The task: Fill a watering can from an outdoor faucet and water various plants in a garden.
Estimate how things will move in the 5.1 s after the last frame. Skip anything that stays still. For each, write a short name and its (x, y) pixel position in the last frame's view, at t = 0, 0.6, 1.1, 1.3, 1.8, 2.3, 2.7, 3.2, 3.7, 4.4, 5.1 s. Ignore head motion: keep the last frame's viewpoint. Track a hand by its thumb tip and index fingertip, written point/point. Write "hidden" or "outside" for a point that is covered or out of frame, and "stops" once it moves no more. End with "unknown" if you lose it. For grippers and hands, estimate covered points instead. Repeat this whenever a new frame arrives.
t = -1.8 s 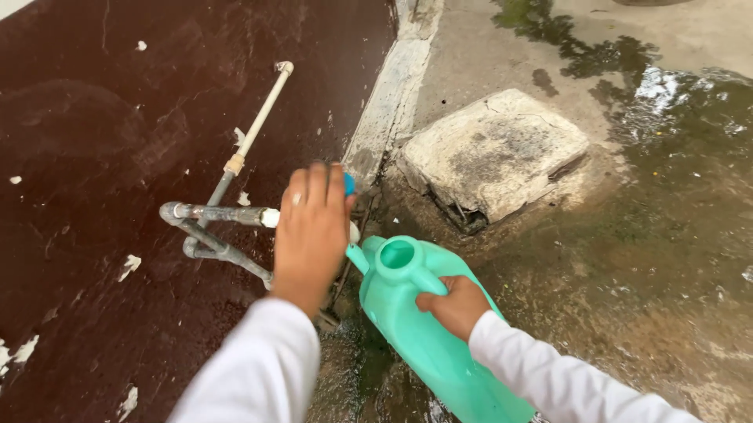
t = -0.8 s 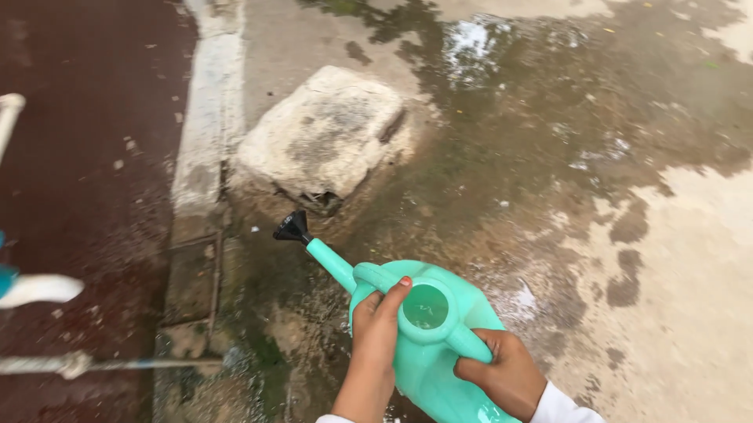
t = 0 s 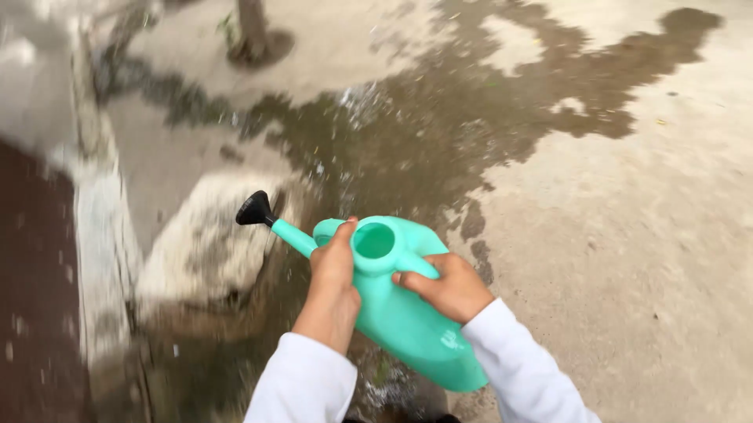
mint green watering can: (394, 300) (572, 114) (695, 18) outside outside outside outside outside outside outside outside
left hand: (351, 213)/(357, 220) (560, 4)/(564, 22) outside outside outside outside outside outside outside outside outside
right hand: (400, 274)/(407, 274) (611, 74)/(612, 99) outside/(724, 1) outside outside outside outside outside outside outside outside

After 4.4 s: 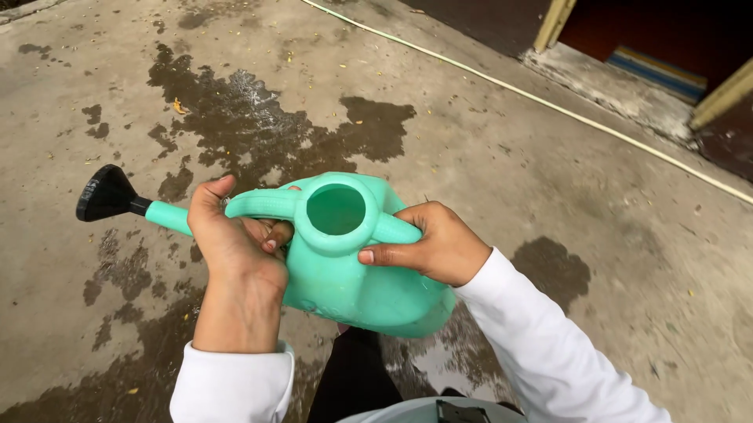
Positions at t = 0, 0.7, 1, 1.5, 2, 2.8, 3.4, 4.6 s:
mint green watering can: (353, 258) (240, 38) outside outside outside outside outside outside
left hand: (222, 175)/(272, 189) outside outside outside outside outside outside outside
right hand: (366, 257)/(374, 254) (254, 26)/(264, 37) outside outside outside outside outside outside

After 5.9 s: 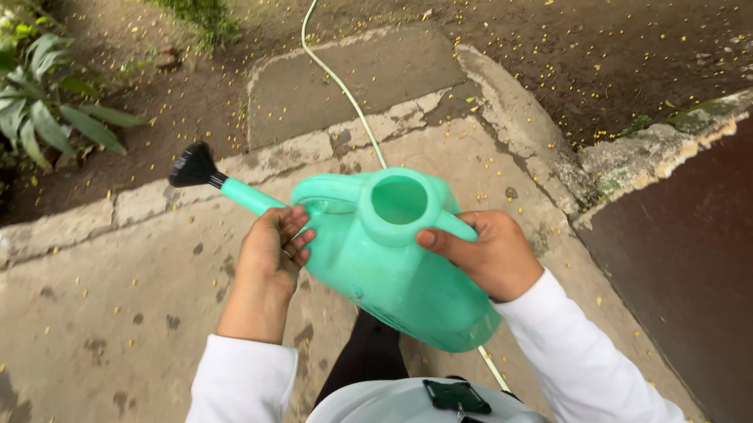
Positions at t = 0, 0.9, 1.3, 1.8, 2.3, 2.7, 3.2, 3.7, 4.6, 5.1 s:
mint green watering can: (394, 258) (347, 59) outside outside outside outside outside outside outside outside
left hand: (283, 214)/(297, 214) (281, 29)/(301, 40) outside outside outside outside outside outside outside outside
right hand: (422, 239)/(428, 250) (385, 7)/(386, 50) outside outside outside outside outside outside outside outside

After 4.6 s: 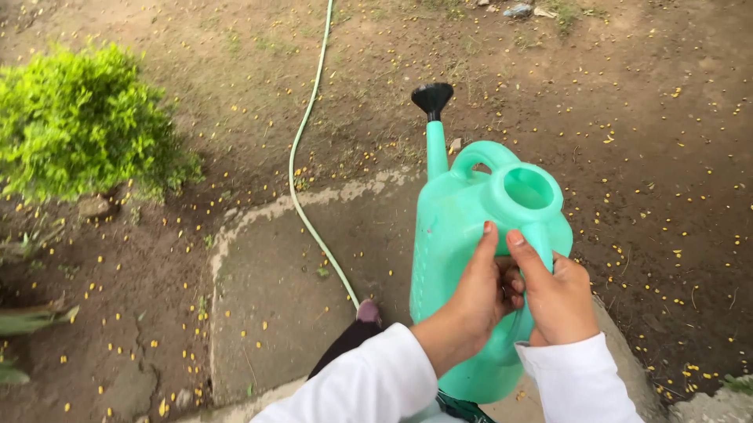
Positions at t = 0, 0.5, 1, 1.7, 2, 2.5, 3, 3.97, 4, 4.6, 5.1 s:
mint green watering can: (473, 258) (449, 146) (446, 67) outside outside outside outside outside outside outside outside
left hand: (488, 228)/(522, 268) (471, 124)/(498, 142) (463, 49)/(483, 63) outside outside outside outside outside outside outside outside
right hand: (514, 238)/(509, 258) (489, 134)/(474, 146) (479, 61)/(465, 70) outside outside outside outside outside outside outside outside

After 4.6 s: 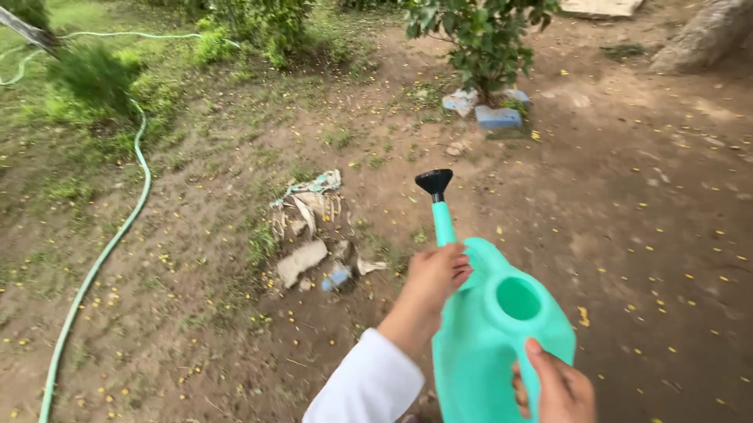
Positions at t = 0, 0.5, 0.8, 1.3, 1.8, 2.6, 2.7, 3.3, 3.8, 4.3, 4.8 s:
mint green watering can: (494, 335) (479, 271) (475, 233) (458, 183) (439, 153) (402, 104) (400, 95) (390, 46) (362, 35) (344, 23) (335, 16)
left hand: (460, 246)/(461, 254) (451, 189)/(463, 200) (440, 172)/(457, 181) (427, 153)/(431, 159) (408, 133)/(411, 137) (376, 91)/(379, 95) (374, 86)/(377, 90) (366, 40)/(368, 41) (345, 28)/(346, 30) (325, 17)/(326, 19) (317, 12)/(317, 14)
right hand: (531, 343)/(517, 370) (513, 300)/(505, 319) (518, 250)/(505, 275) (497, 172)/(493, 203) (464, 145)/(471, 162) (422, 91)/(432, 112) (421, 84)/(431, 103) (407, 37)/(418, 51) (380, 28)/(388, 39) (359, 17)/(366, 27) (349, 9)/(356, 18)

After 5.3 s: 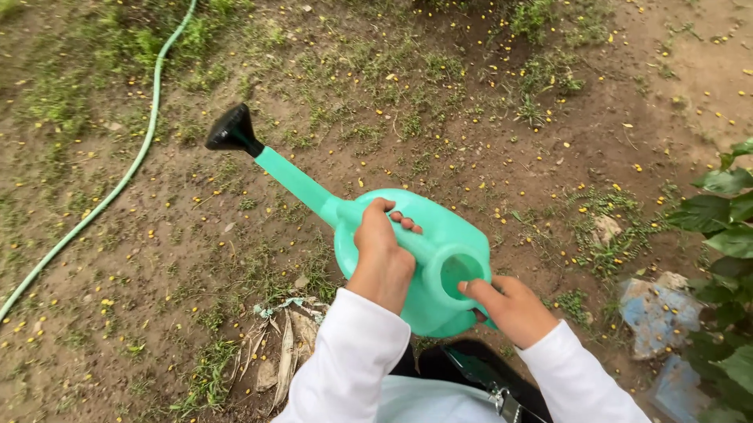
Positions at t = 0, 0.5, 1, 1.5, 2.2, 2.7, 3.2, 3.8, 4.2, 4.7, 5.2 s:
mint green watering can: (414, 261) (386, 217) (389, 171) (422, 110) (407, 17) outside outside outside outside outside outside
left hand: (390, 202)/(389, 208) (357, 166)/(356, 171) (357, 127)/(356, 133) (389, 72)/(388, 77) outside outside outside outside outside outside outside
right hand: (465, 286)/(465, 303) (436, 233)/(439, 253) (436, 185)/(446, 205) (468, 119)/(474, 139) (447, 28)/(450, 52) outside outside outside outside outside outside

